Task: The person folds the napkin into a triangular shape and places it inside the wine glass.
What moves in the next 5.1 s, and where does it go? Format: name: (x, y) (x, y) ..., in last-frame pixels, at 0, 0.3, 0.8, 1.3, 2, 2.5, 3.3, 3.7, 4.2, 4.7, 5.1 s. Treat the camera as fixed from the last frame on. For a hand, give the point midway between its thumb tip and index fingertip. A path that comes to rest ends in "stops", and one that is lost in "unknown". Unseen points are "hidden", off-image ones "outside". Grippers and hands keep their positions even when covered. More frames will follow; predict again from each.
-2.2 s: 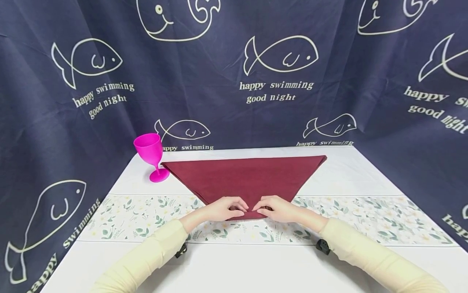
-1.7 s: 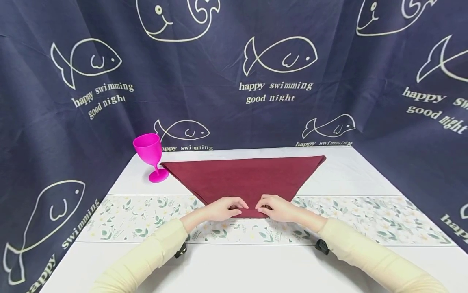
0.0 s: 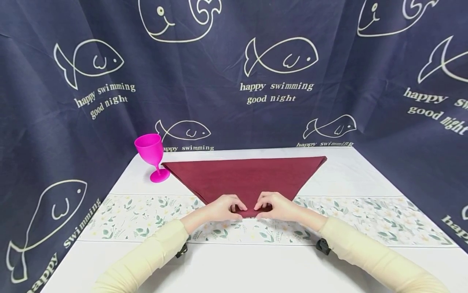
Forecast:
left hand: (248, 216) (246, 216) (246, 213) stops
right hand: (260, 215) (261, 216) (260, 213) (262, 209) (262, 207) (262, 207) (263, 205) (264, 205) (266, 206) (262, 209) (262, 210)

